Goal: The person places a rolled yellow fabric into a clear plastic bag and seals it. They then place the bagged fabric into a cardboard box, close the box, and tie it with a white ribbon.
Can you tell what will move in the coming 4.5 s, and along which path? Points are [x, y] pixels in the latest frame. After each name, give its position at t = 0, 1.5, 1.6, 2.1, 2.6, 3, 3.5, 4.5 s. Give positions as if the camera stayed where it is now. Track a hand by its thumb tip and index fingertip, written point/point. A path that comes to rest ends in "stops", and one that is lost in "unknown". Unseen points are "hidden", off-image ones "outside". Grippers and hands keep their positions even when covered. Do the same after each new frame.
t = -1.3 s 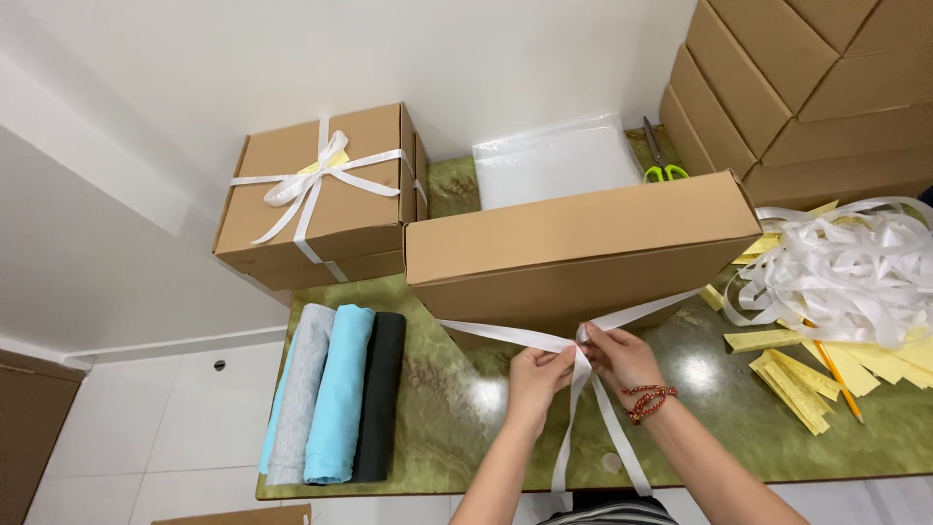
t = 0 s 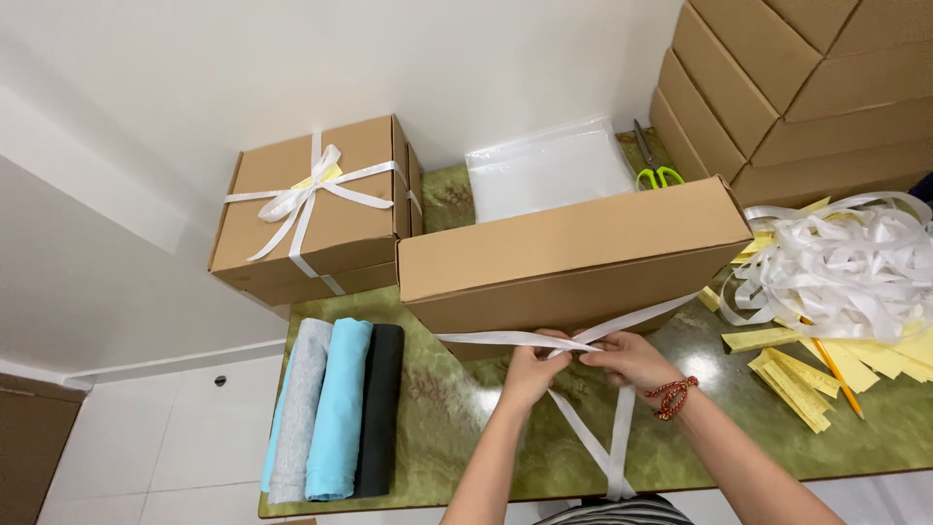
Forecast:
long white ribbon: [573, 344] [562, 344] [562, 343] [572, 338] [577, 327] [576, 310] [580, 322] [579, 324]
left hand: [569, 352]/[570, 337] [551, 337]/[540, 327] [551, 337]/[540, 328] [550, 369]/[563, 361] [578, 214]/[593, 207] [521, 32]/outside [581, 317]/[553, 326] [552, 246]/[545, 249]
right hand: [580, 357]/[584, 342] [579, 347]/[588, 346] [579, 347]/[590, 343] [579, 332]/[586, 338] [582, 337]/[587, 348] [578, 334]/[602, 353] [582, 330]/[583, 337] [593, 332]/[578, 341]

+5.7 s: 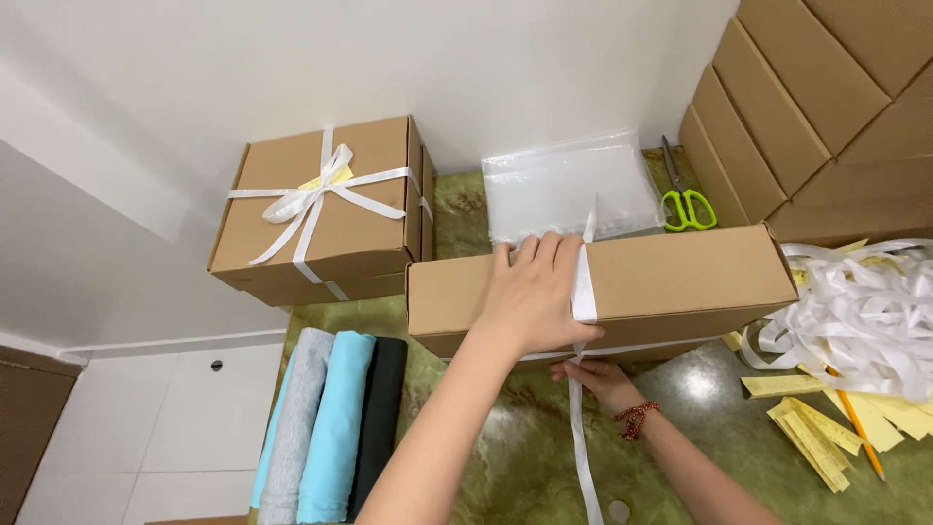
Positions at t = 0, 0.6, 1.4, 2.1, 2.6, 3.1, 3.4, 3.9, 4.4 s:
brown cardboard box: [598, 296] [589, 309] [511, 440] [566, 391] [593, 384] [599, 366] stops
long white ribbon: [579, 350] [575, 362] [465, 460] [551, 337] [585, 361] [592, 356] stops
left hand: [598, 333]/[578, 239] [570, 339]/[552, 233] [411, 506]/[437, 335] [524, 479]/[552, 426] [597, 473]/[622, 461] [600, 451]/[630, 437] [617, 462]/[621, 420] [591, 420]/[577, 376] [592, 408]/[578, 369]
right hand: [563, 358]/[555, 368] [585, 400]/[571, 401] [575, 329]/[566, 325] [584, 243]/[562, 239] [619, 280]/[603, 285] [634, 351]/[623, 348] [628, 398]/[616, 392] [628, 487]/[601, 453] [626, 349]/[615, 337]

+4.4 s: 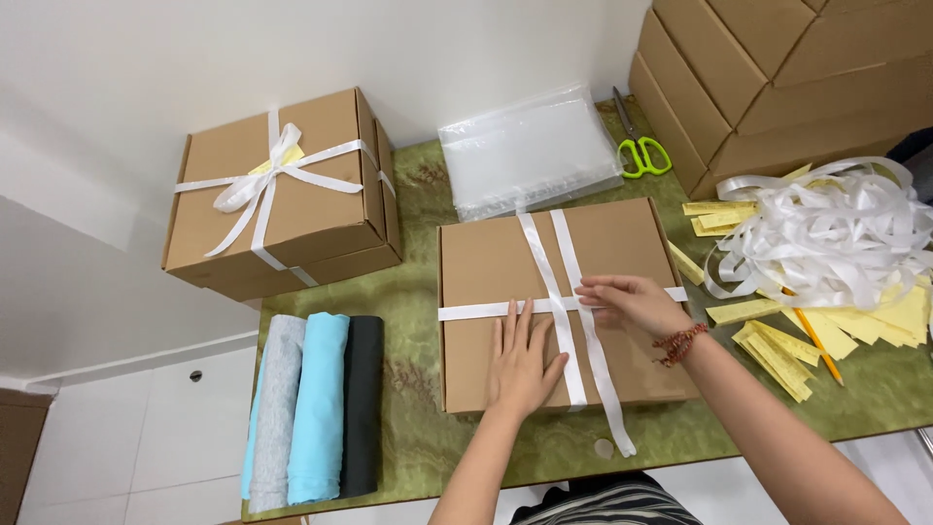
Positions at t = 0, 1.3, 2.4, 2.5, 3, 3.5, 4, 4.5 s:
long white ribbon: [566, 303] [568, 319] [577, 334] [578, 335] [580, 343] [587, 352] [583, 345] [583, 339]
left hand: [567, 354]/[550, 320] [561, 329]/[552, 294] [563, 334]/[557, 298] [563, 334]/[558, 301] [571, 348]/[566, 314] [581, 364]/[578, 335] [579, 376]/[577, 345] [580, 374]/[579, 343]
right hand: [593, 293]/[582, 284] [527, 157]/[515, 159] [563, 224]/[556, 221] [561, 221]/[556, 221] [563, 226]/[562, 229] [574, 235]/[571, 236] [580, 282]/[581, 260] [616, 417]/[613, 424]

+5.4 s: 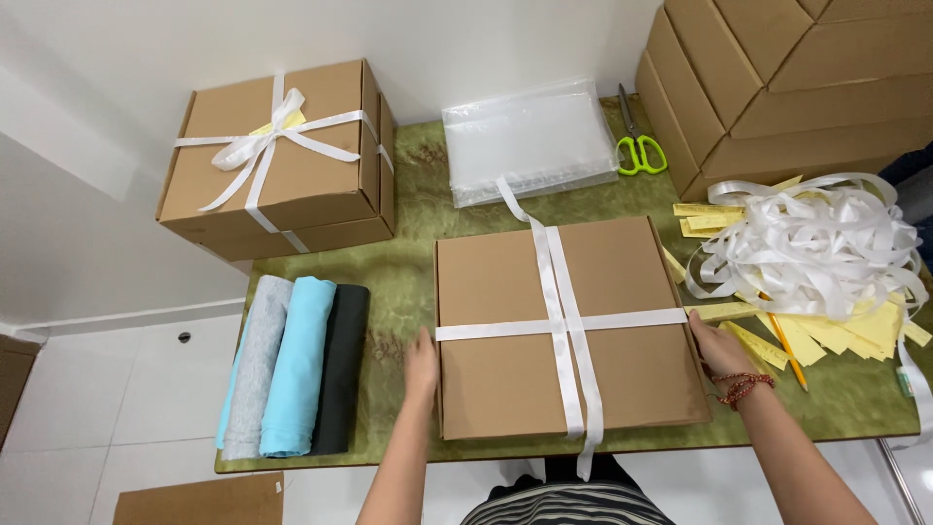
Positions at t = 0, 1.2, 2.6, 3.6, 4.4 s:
brown cardboard box: [564, 327] [556, 299] stops
left hand: [428, 324]/[423, 333] [498, 290]/[493, 287] [537, 271]/[530, 276] [542, 242]/[532, 246] [527, 235]/[512, 208]
right hand: [674, 308]/[680, 327] [609, 237]/[599, 220] [549, 217]/[546, 214] [552, 211]/[551, 212] [557, 223]/[545, 216]

